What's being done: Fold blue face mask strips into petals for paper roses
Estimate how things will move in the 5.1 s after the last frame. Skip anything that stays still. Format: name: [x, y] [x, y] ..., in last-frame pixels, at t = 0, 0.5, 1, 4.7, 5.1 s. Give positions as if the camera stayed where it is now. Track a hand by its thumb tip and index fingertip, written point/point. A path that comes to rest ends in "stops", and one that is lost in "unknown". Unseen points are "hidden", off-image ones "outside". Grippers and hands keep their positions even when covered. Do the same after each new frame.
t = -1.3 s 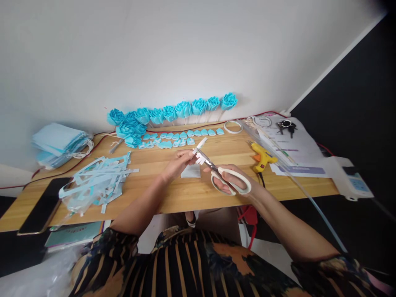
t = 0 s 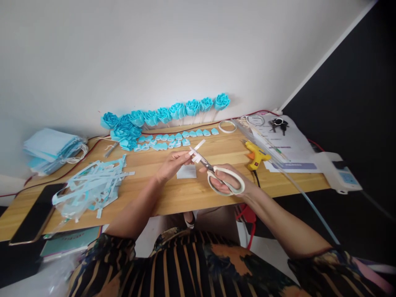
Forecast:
white-handled scissors: [215, 172] [220, 190] [259, 192] [220, 167] [221, 165]
thin white tape roll: [197, 148] [198, 149] [215, 148] [214, 151] [214, 151]
left hand: [190, 155]/[191, 164] [195, 157]/[197, 158] [218, 157]/[220, 154] [180, 211]/[182, 207] [176, 234]/[183, 227]
right hand: [213, 175]/[199, 175] [221, 194]/[211, 180] [273, 191]/[250, 198] [218, 179]/[213, 175] [219, 181]/[218, 169]

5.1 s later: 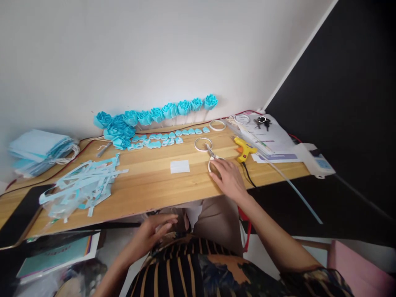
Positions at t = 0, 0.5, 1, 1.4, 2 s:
white-handled scissors: [213, 158] [226, 154] stops
left hand: [171, 225]/[178, 220] [155, 174]/[158, 166] [127, 180]/[129, 175] [128, 178]/[130, 175] [159, 147]/[161, 145]
right hand: [212, 173]/[210, 162] [207, 157]/[203, 149] [212, 150]/[207, 149] [213, 152]/[209, 146] [182, 145]/[178, 141]

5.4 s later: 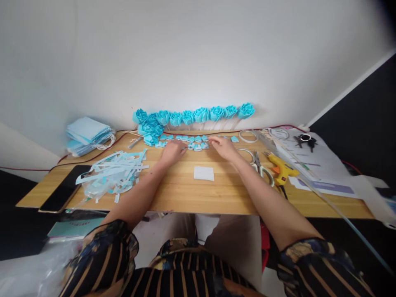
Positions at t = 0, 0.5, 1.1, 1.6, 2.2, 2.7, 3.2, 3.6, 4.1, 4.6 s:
left hand: [185, 148]/[187, 149] [190, 149]/[191, 150] [189, 149]/[189, 150] [187, 148]/[187, 148] [188, 139]/[187, 142] [200, 136]/[192, 142] [195, 135]/[200, 149] [194, 135]/[195, 146] [200, 149]/[195, 153] [199, 147]/[194, 152]
right hand: [212, 141]/[206, 139] [212, 145]/[203, 144] [216, 134]/[211, 137] [224, 130]/[217, 140] [219, 133]/[213, 142] [211, 137]/[207, 135] [212, 137]/[210, 136] [209, 139]/[206, 139] [207, 141]/[204, 139] [201, 149]/[203, 152]

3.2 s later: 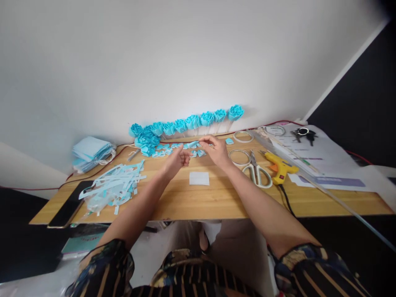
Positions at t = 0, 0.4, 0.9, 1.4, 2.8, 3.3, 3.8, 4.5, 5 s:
left hand: [184, 142]/[191, 155] [183, 143]/[185, 153] [189, 155]/[186, 160] [189, 154]/[185, 159] [178, 152]/[177, 152] [173, 148]/[174, 150] [183, 153]/[184, 154] [189, 149]/[185, 150] [180, 139]/[181, 143]
right hand: [201, 142]/[199, 142] [198, 145]/[195, 145] [196, 146]/[193, 145] [191, 156]/[195, 158] unknown

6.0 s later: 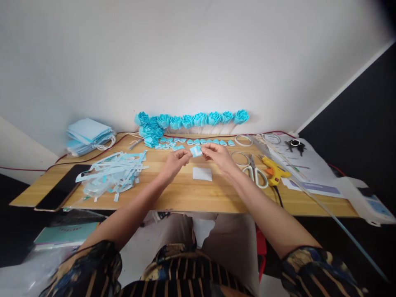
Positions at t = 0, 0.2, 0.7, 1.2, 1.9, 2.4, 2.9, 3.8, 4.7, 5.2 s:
blue mask petal: [196, 151] [202, 145] hidden hidden hidden hidden hidden hidden hidden hidden
left hand: [190, 152]/[187, 157] [176, 145]/[178, 148] [172, 151]/[175, 149] [182, 152]/[184, 148] unknown
right hand: [202, 147]/[202, 148] [204, 143]/[204, 144] [211, 133]/[206, 128] [207, 149]/[200, 145] [224, 141]/[218, 138] [222, 138]/[216, 135] [211, 145]/[210, 141] [225, 147]/[218, 145] [236, 141]/[233, 141] [229, 133]/[224, 129]

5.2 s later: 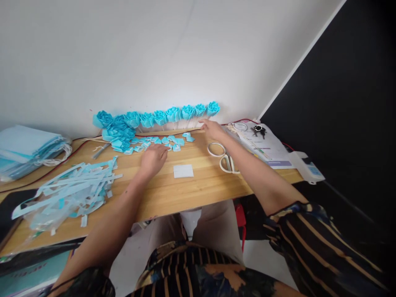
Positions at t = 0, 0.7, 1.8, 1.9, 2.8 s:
thin white tape roll: [217, 149] [197, 150] [182, 153] [181, 153] [188, 157]
left hand: [166, 150]/[170, 150] [175, 152]/[180, 146] [177, 157]/[180, 162] [175, 157]/[179, 161] [179, 159]/[182, 163]
right hand: [204, 126]/[198, 122] [201, 157]/[199, 156] [190, 149]/[187, 150] [190, 151]/[185, 153] [201, 153]/[195, 155]

